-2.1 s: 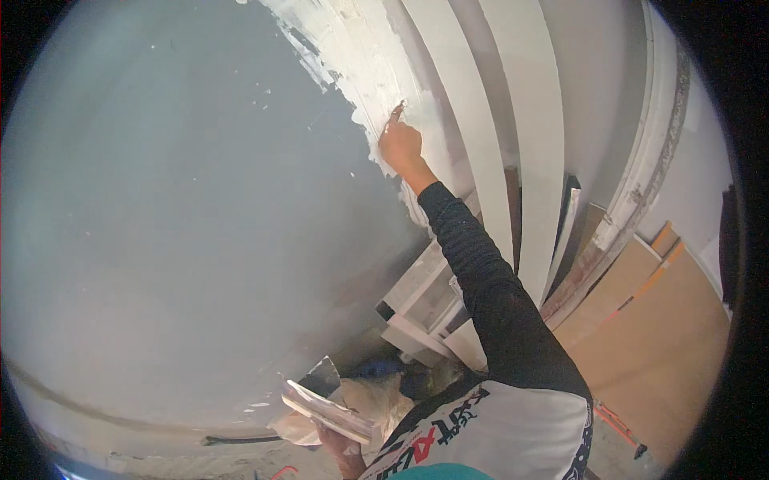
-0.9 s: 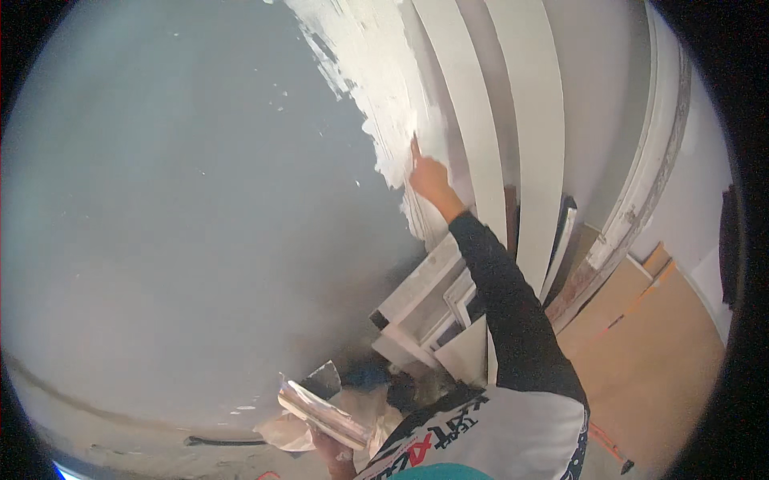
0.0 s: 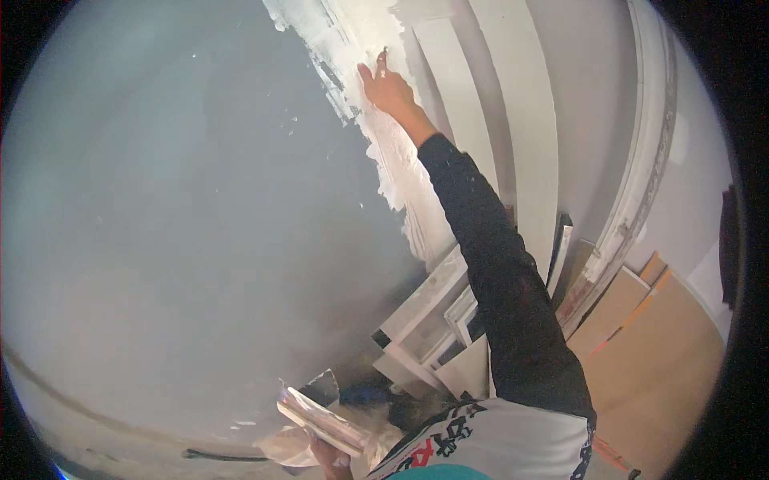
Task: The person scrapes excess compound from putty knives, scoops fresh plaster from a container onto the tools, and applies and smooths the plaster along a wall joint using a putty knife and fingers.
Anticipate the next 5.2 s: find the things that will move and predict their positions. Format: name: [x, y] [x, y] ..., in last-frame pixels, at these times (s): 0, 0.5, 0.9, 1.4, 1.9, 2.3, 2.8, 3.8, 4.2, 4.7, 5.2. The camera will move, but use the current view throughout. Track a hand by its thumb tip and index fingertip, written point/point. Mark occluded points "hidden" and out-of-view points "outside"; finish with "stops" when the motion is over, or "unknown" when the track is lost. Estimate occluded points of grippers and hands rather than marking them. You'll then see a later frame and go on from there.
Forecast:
rectangular steel trowel with wooden handle: [322, 420] [322, 420] [321, 421] [325, 421] [317, 423] [320, 422] [319, 425] [325, 422] [338, 384] [331, 413] [316, 447]
wide plaster-covered putty knife: [322, 389] [322, 387] [323, 390] [328, 388] [319, 390] [321, 390] [316, 392] [321, 390] [342, 354] [340, 372] [380, 330]
left hand: [318, 427]/[319, 414] [311, 422]/[316, 411] [321, 426]/[319, 415] [335, 426]/[325, 416] [317, 428]/[318, 418] [315, 424]/[321, 413] [315, 430]/[318, 417] [324, 425]/[324, 416] [340, 393]/[338, 377] [309, 422]/[323, 404] [311, 449]/[306, 435]
right hand: [360, 71]/[389, 53] [363, 78]/[388, 60] [372, 151]/[400, 129] [394, 176]/[417, 158] [362, 98]/[380, 86] [364, 88]/[388, 70] [362, 97]/[392, 81] [407, 191]/[406, 176] [367, 388]/[358, 369] [366, 398]/[355, 385] [401, 357]/[401, 328]

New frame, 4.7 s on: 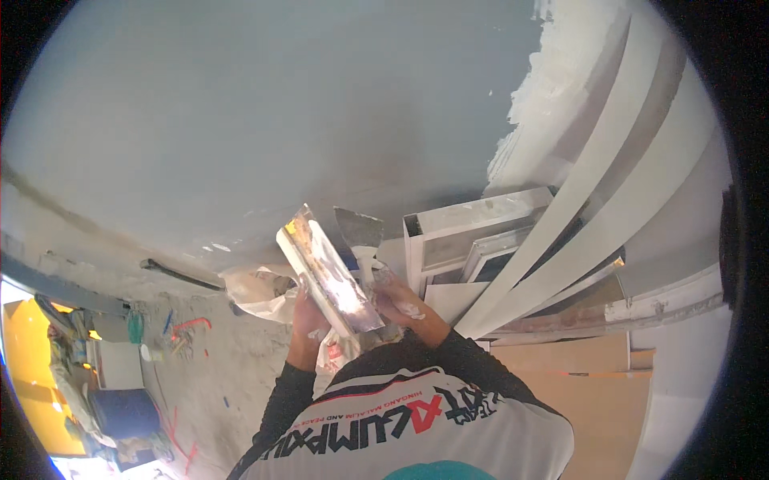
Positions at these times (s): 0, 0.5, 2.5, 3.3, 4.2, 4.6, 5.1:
rectangular steel trowel with wooden handle: [328, 277] [292, 307] [295, 313] [339, 285] [271, 319] [274, 319] [290, 304]
wide plaster-covered putty knife: [362, 238] [423, 218] [540, 130] [540, 170] [502, 116] [533, 114] [538, 113]
left hand: [301, 276]/[324, 263] [286, 307]/[288, 289] [290, 326]/[296, 311] [326, 285]/[338, 276] [259, 316]/[277, 312] [268, 321]/[277, 312] [290, 315]/[293, 296]
right hand: [374, 279]/[367, 259] [425, 257]/[445, 229] [531, 159]/[541, 140] [528, 187]/[542, 173] [501, 120]/[504, 111] [519, 118]/[532, 108] [526, 117]/[533, 109]

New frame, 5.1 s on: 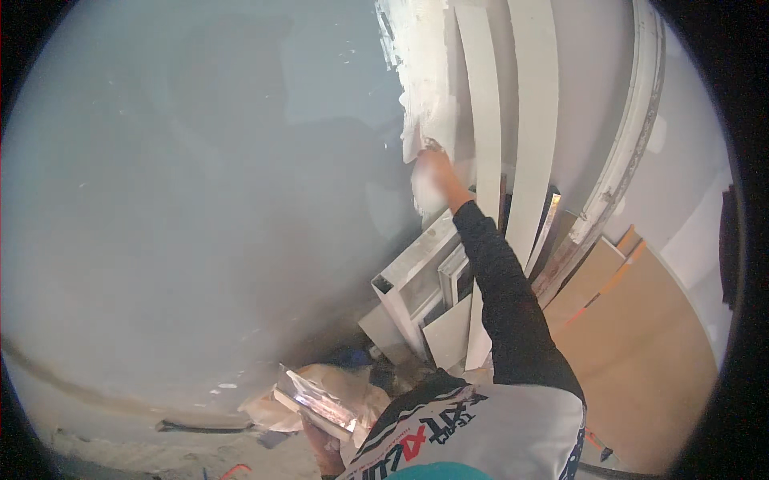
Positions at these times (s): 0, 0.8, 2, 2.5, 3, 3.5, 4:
rectangular steel trowel with wooden handle: [318, 402] [321, 396] [318, 406] [334, 380] [329, 383] [328, 399] [334, 380]
wide plaster-covered putty knife: [425, 139] [408, 170] [397, 188] [445, 155] [435, 145] [448, 212] [441, 135]
left hand: [324, 409]/[317, 395] [302, 400]/[318, 387] [300, 408]/[314, 395] [318, 385]/[330, 370] [311, 386]/[327, 373] [310, 398]/[323, 387] [314, 382]/[329, 369]
right hand: [419, 148]/[420, 138] [422, 187]/[420, 168] [397, 203]/[401, 192] [436, 170]/[446, 154] [440, 175]/[438, 154] [460, 242]/[451, 218] [446, 167]/[444, 144]

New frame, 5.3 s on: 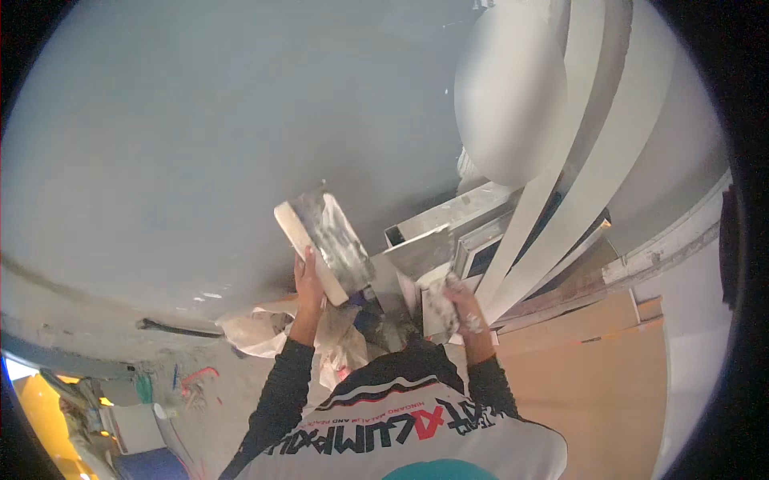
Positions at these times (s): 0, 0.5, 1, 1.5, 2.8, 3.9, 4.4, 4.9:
rectangular steel trowel with wooden handle: [327, 242] [353, 233] [350, 255] [329, 307] [320, 359] [344, 334] [348, 321] [337, 294]
wide plaster-covered putty knife: [424, 259] [392, 271] [402, 251] [520, 123] [456, 135] [508, 103] [491, 152] [346, 279]
left hand: [317, 253]/[306, 243] [341, 259]/[331, 250] [346, 267]/[334, 255] [320, 303]/[314, 296] [306, 358]/[304, 352] [335, 328]/[332, 327] [337, 316]/[334, 316] [316, 296]/[328, 297]
right hand: [442, 287]/[435, 274] [416, 288]/[408, 281] [426, 274]/[418, 266] [508, 129]/[518, 121] [441, 151]/[458, 138] [510, 136]/[516, 115] [494, 186]/[496, 160] [396, 290]/[379, 278]

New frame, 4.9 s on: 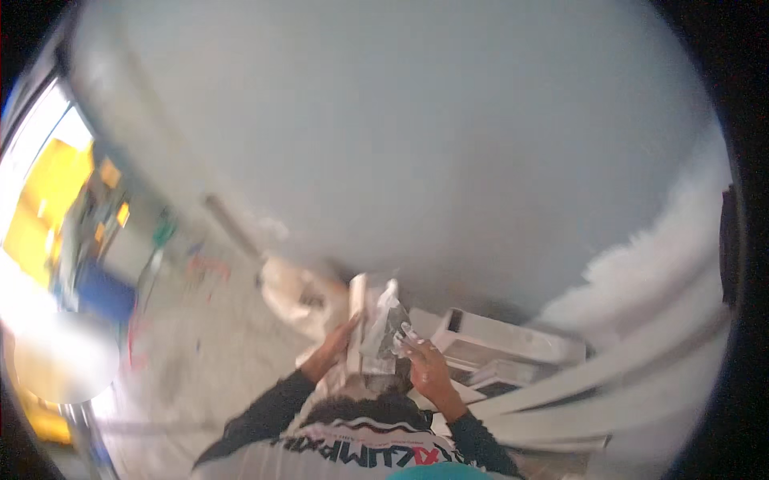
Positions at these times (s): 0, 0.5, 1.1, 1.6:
rectangular steel trowel with wooden handle: [373, 324] [257, 398] outside outside
wide plaster-covered putty knife: [389, 322] [365, 363] [313, 363] [281, 362]
left hand: [356, 313]/[364, 318] [251, 405]/[254, 405] outside outside
right hand: [418, 361]/[414, 342] [378, 380]/[369, 363] [377, 402]/[376, 395] [287, 376]/[287, 363]

